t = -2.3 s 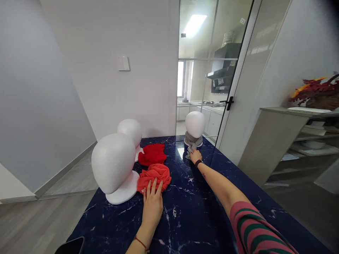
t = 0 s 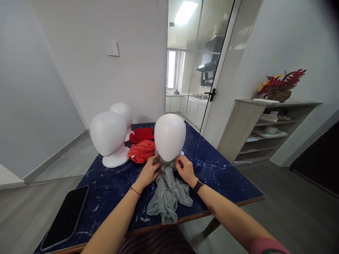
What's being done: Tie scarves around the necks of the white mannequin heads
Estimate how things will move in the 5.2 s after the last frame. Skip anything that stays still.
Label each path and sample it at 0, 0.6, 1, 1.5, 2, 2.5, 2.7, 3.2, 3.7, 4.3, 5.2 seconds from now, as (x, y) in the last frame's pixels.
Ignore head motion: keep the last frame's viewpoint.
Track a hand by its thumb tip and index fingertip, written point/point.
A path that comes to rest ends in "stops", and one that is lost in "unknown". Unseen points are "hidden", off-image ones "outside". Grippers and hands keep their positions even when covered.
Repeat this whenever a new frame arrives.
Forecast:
gray scarf: (168, 188) (168, 187) (168, 185) (168, 185) (168, 183) (169, 181) (170, 182) (169, 177) (166, 173) (165, 175) (164, 170)
left hand: (158, 170)/(164, 164) (159, 174)/(167, 170) (163, 170)/(164, 172) (160, 174)/(163, 170) (160, 171)/(161, 168) (157, 174)/(162, 169) (160, 175)/(165, 170) (151, 169)/(156, 162) (148, 161)/(148, 158) (150, 159)/(154, 157) (146, 162)/(147, 158)
right hand: (178, 162)/(176, 162) (174, 170)/(172, 168) (175, 171)/(173, 170) (173, 173)/(171, 173) (174, 169)/(170, 167) (174, 171)/(170, 167) (174, 171)/(170, 167) (176, 168)/(173, 170) (181, 163)/(179, 168) (192, 157)/(188, 157) (192, 158)/(194, 151)

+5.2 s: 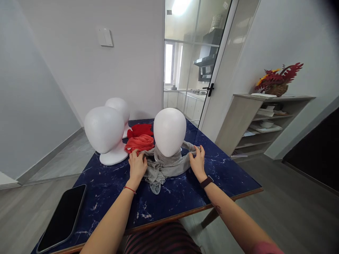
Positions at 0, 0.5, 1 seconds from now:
left hand: (145, 158)/(146, 154) (156, 158)/(153, 151) (159, 159)/(157, 149)
right hand: (192, 153)/(194, 146) (172, 156)/(181, 141) (167, 156)/(170, 143)

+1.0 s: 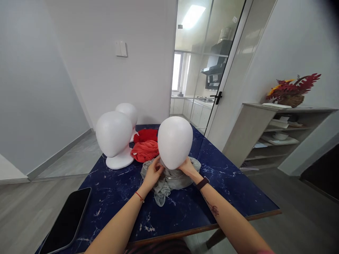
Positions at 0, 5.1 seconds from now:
gray scarf: (169, 179) (169, 186)
left hand: (166, 167)/(164, 156) (156, 162)/(153, 170)

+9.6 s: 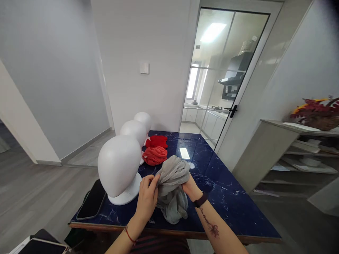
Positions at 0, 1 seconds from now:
gray scarf: (173, 185) (155, 185)
right hand: (175, 168)/(172, 166) (164, 185)/(161, 174)

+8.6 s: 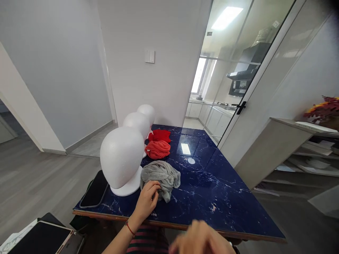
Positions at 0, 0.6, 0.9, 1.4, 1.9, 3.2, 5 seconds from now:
white mannequin head: (123, 159) (122, 161) (121, 159) (174, 150) (177, 149) stops
gray scarf: (161, 178) (157, 180) (177, 169) (196, 160) (200, 164) (193, 236) (174, 198)
left hand: (156, 190)/(162, 189) (125, 182)/(109, 172) (130, 179)/(122, 172) (173, 170)/(165, 158) (176, 167)/(163, 153) (180, 204)/(191, 200) (145, 170)/(147, 167)
right hand: (187, 250)/(174, 245) (160, 186)/(157, 172) (183, 169)/(181, 162) (205, 156)/(202, 156) (207, 156)/(207, 157) (218, 249)/(222, 224) (186, 205)/(182, 183)

